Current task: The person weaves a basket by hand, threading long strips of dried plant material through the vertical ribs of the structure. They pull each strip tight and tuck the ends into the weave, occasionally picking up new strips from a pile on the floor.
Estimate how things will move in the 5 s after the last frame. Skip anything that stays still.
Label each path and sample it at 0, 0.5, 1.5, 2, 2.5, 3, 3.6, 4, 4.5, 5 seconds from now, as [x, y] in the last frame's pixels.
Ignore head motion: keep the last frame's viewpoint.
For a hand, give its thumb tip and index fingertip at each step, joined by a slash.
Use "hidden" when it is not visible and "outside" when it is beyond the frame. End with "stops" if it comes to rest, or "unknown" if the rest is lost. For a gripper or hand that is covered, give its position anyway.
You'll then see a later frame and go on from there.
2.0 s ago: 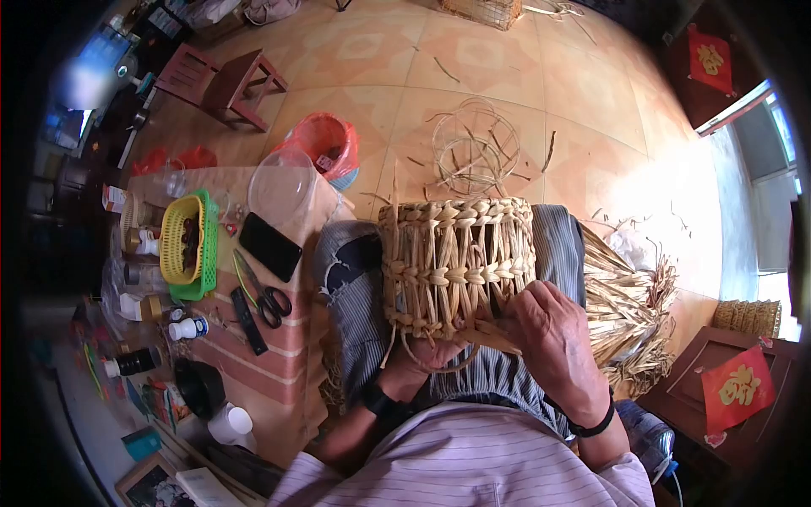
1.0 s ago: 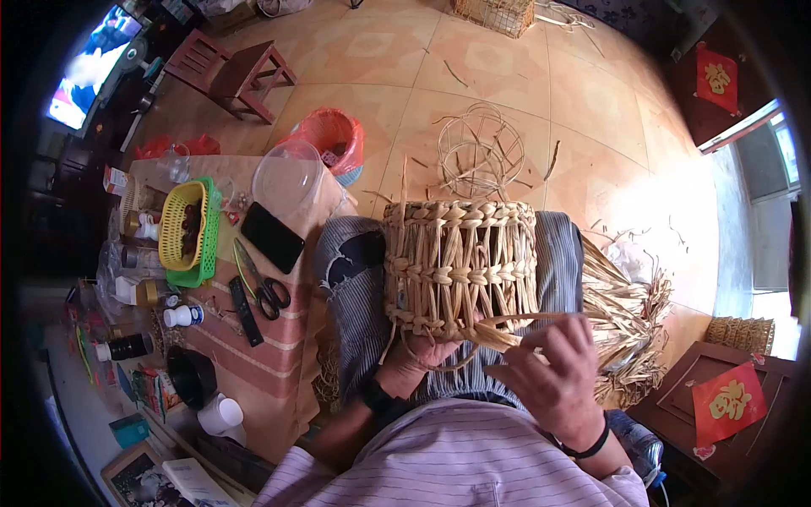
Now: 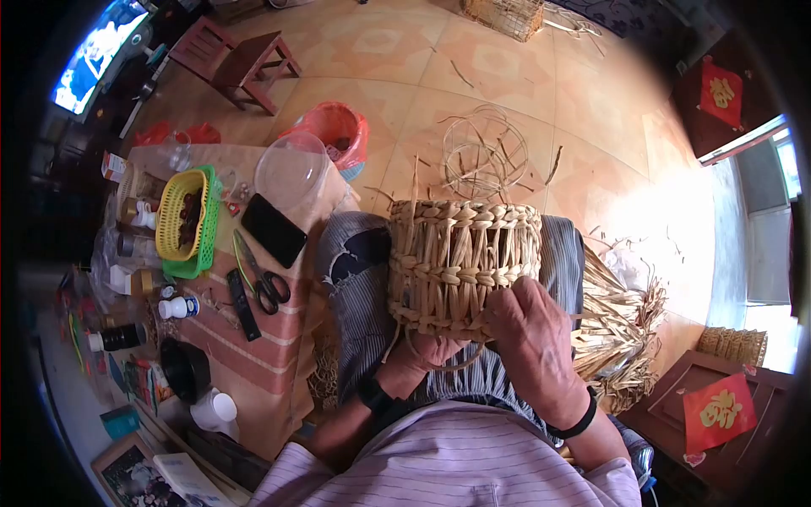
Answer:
dried straw weaving strips: [507, 327] hidden hidden hidden hidden hidden hidden [537, 340] [567, 334] [546, 327]
left hand: [443, 302]/[466, 287] [462, 337]/[460, 309] unknown
right hand: [501, 326]/[502, 307] [502, 335]/[487, 315] [510, 341]/[511, 334] [501, 333]/[512, 331] [521, 311]/[527, 307] [521, 319]/[513, 306] [523, 321]/[521, 314] [589, 344]/[589, 335] [654, 289]/[653, 283] [636, 310]/[644, 285]

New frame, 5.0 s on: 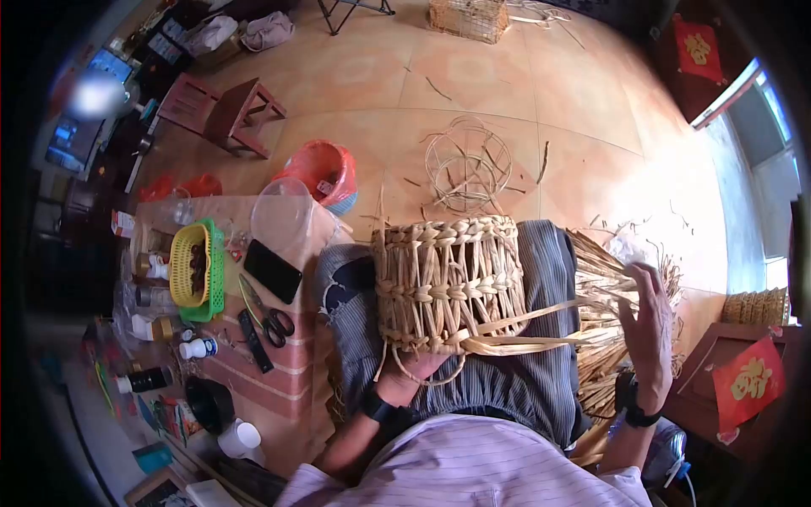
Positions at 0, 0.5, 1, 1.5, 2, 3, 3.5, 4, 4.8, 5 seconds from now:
woven straw basket: [449, 284] [448, 282] [447, 284] [448, 282] [450, 286] [427, 286] [421, 287] [429, 286] stops
dried straw weaving strips: [532, 332] [511, 339] [491, 344] [495, 343] hidden hidden hidden hidden hidden hidden
left hand: [458, 338]/[454, 304] [424, 340]/[441, 308] [438, 334]/[446, 307] [420, 329]/[440, 304] [451, 360]/[452, 330] unknown
right hand: [627, 301]/[631, 273] [530, 330]/[536, 317] [492, 362]/[494, 340] [501, 352]/[507, 339] [505, 342]/[496, 324] [483, 324]/[488, 313] [494, 329]/[494, 326] [488, 329]/[493, 322] [504, 333]/[503, 332] [497, 336]/[493, 331]

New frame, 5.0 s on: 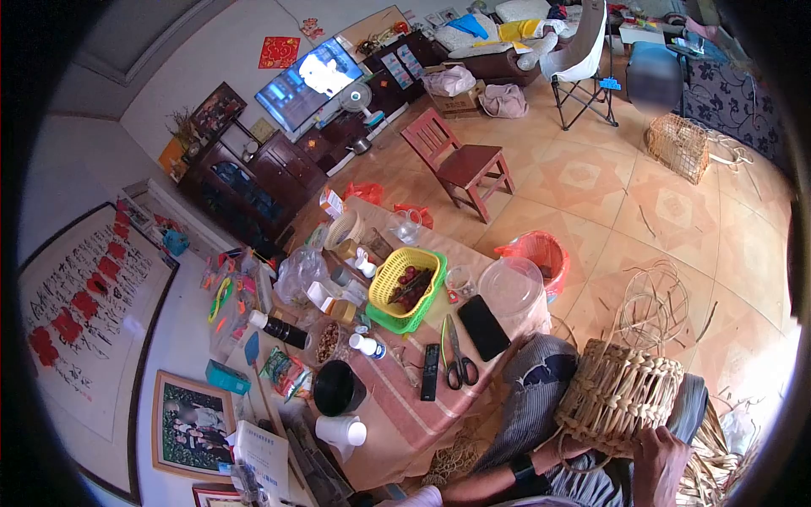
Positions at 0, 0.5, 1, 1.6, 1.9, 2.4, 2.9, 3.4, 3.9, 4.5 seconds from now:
dried straw weaving strips: hidden hidden [655, 456] [648, 456] [645, 454] [632, 458] [641, 454] [636, 452] stops
right hand: [645, 444]/[643, 440] [645, 446]/[653, 446] [686, 436]/[691, 436] [647, 447]/[654, 441] [652, 442]/[651, 443] [672, 394]/[672, 395] [648, 446]/[656, 439] [644, 448]/[652, 436] [645, 446]/[651, 447] [648, 448]/[657, 450]

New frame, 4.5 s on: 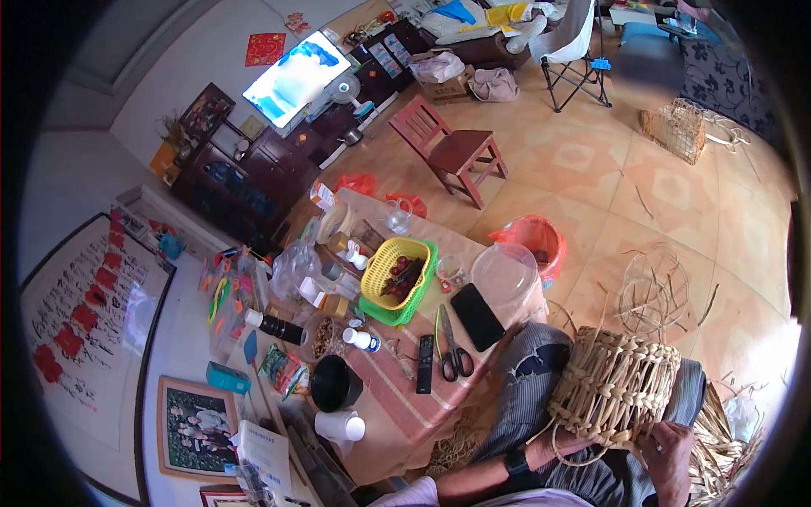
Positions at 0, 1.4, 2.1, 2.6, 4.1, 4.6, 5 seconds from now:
woven straw basket: [613, 387] [617, 391] [627, 390] [624, 390] [628, 391] stops
dried straw weaving strips: [631, 446] hidden [616, 459] [620, 449] stops
left hand: [581, 413]/[609, 404] [560, 436]/[572, 416] [563, 469]/[583, 457] [611, 436]/[621, 432] [596, 453]/[604, 434] [591, 429]/[603, 412] [595, 433]/[608, 421]
right hand: [648, 441]/[657, 444] [623, 448]/[632, 438] [628, 450]/[630, 440] [617, 484]/[621, 464] [624, 469]/[631, 460] [610, 472]/[630, 456] [618, 466]/[628, 457]

